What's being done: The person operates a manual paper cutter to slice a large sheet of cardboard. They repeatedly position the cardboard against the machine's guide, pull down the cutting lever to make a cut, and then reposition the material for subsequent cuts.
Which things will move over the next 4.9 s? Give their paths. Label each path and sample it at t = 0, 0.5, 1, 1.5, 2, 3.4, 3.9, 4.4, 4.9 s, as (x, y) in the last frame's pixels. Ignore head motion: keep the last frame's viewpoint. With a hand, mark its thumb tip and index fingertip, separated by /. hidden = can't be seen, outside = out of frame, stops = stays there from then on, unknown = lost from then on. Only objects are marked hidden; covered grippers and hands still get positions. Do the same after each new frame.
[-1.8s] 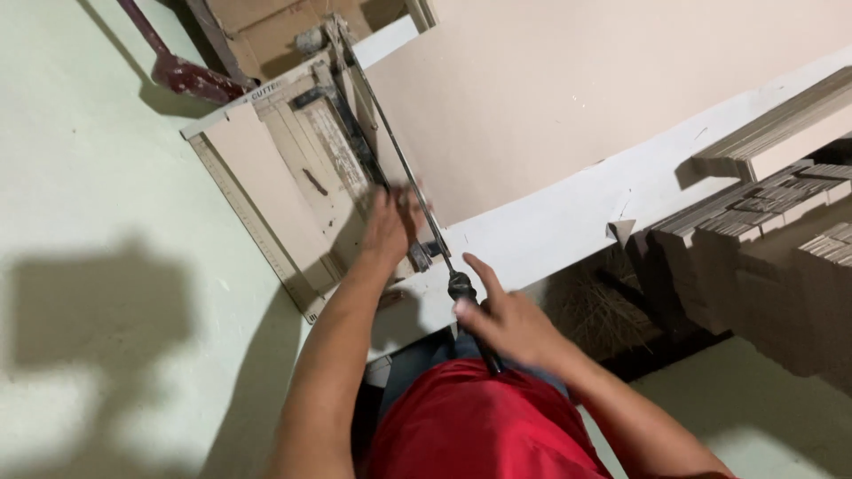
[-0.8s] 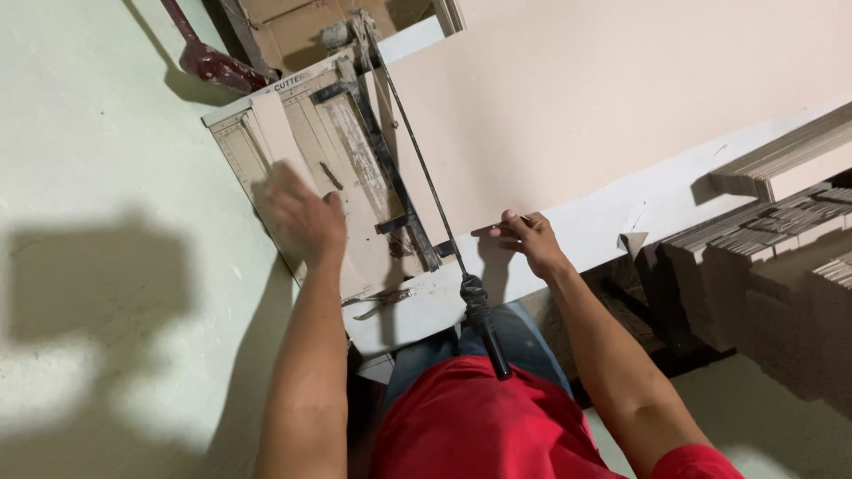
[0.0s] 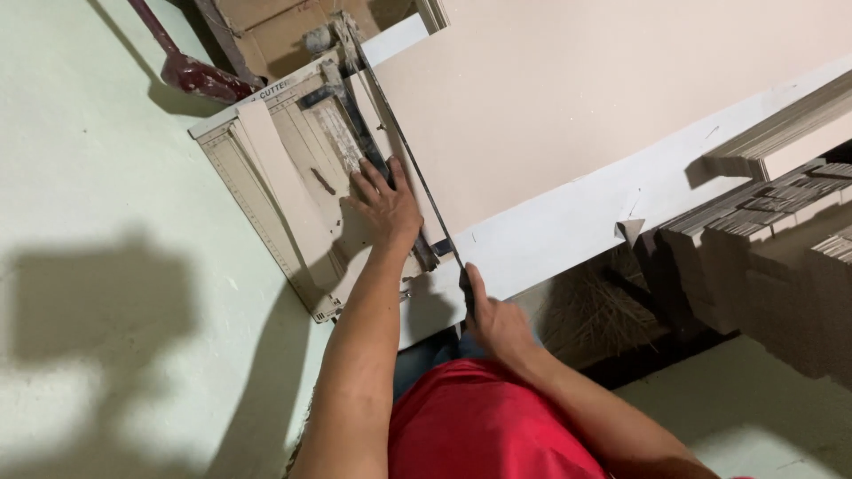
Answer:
large beige cardboard sheet: (579, 87) (579, 87) (579, 87) (587, 87) (578, 83) (610, 72) (580, 72) (602, 63) (596, 84)
narrow cardboard strip: hidden (395, 155) (330, 185) (283, 195) (291, 197) (291, 197) hidden hidden hidden
narrow cardboard strip: hidden hidden hidden hidden hidden (393, 159) (287, 194) stops
left hand: (419, 220)/(390, 164) (419, 219)/(390, 163) (405, 252)/(403, 253) (327, 228)/(280, 193) (423, 209)/(387, 157) (441, 230)/(434, 224) (353, 257)/(357, 257) (342, 244)/(287, 215) (373, 227)/(344, 186)
right hand: (467, 313)/(470, 263) (474, 304)/(472, 257) (510, 219)/(523, 212) (519, 208)/(525, 223) (502, 203)/(498, 217) (473, 280)/(471, 234) (424, 214)/(414, 189) (528, 184)/(544, 191) (515, 206)/(521, 215)

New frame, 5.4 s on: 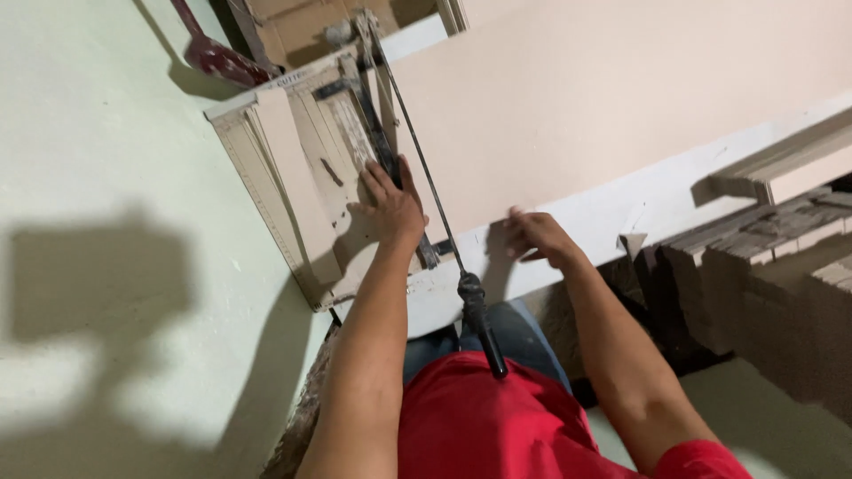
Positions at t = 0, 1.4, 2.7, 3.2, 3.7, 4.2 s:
large beige cardboard sheet: (586, 96) (586, 96) (603, 93) (614, 93) (614, 93) (629, 106)
narrow cardboard strip: hidden hidden hidden (400, 148) (402, 151) (297, 183)
left hand: (425, 221)/(399, 163) (427, 217)/(410, 162) (429, 223)/(401, 167) (428, 224)/(402, 159) (436, 219)/(434, 201) (340, 233)/(343, 233)
right hand: (511, 210)/(510, 224) (463, 308)/(480, 251) (506, 217)/(504, 227) (463, 300)/(472, 259) (474, 277)/(482, 250) (538, 206)/(541, 215)

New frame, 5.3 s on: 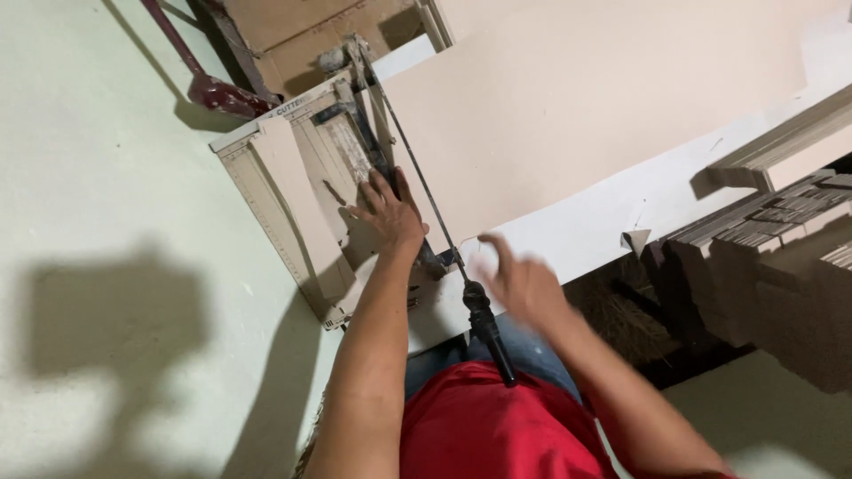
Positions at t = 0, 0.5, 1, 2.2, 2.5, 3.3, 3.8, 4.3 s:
paper cutter lever with black handle: (475, 295) (472, 283) (470, 292) (475, 291) (469, 271) (477, 294) stops
large beige cardboard sheet: (586, 106) (586, 106) (586, 106) (586, 106) (586, 106) (587, 93) (592, 115) (567, 124)
narrow cardboard strip: hidden (404, 166) (361, 189) (309, 196) (309, 196) hidden hidden hidden
narrow cardboard strip: hidden hidden hidden hidden (402, 158) (308, 198) stops
left hand: (424, 227)/(394, 171) (425, 225)/(396, 170) (408, 246)/(404, 248) (426, 233)/(396, 177) (428, 231)/(399, 174) (358, 261)/(361, 258) (360, 252)/(352, 230) (329, 235)/(294, 205)
right hand: (473, 264)/(482, 245) (470, 306)/(475, 262) (520, 210)/(544, 207) (457, 287)/(470, 250) (478, 300)/(474, 261) (545, 198)/(554, 195) (553, 216)/(559, 209) (530, 230)/(533, 221)

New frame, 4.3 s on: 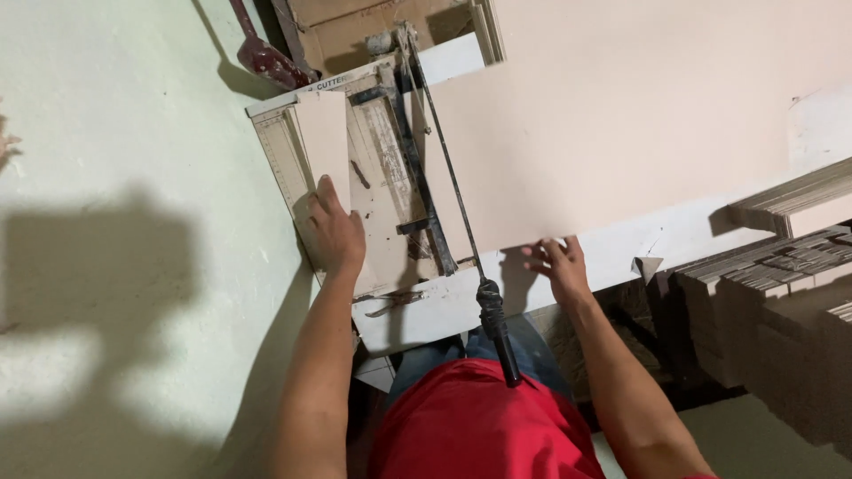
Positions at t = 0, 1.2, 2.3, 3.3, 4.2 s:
paper cutter lever with black handle: (489, 295) (479, 275) (486, 294) stops
large beige cardboard sheet: (599, 140) (600, 122) (605, 112) (586, 128) (586, 128)
narrow cardboard strip: hidden (430, 154) (323, 180) stops
left hand: (350, 215)/(320, 181) (444, 221)/(426, 160) (370, 236)/(367, 220) (449, 222)/(427, 166) (450, 230)/(449, 208)
right hand: (545, 240)/(549, 231) (485, 304)/(487, 262) (504, 228)/(503, 223) (529, 222)/(523, 240) (483, 299)/(495, 263)

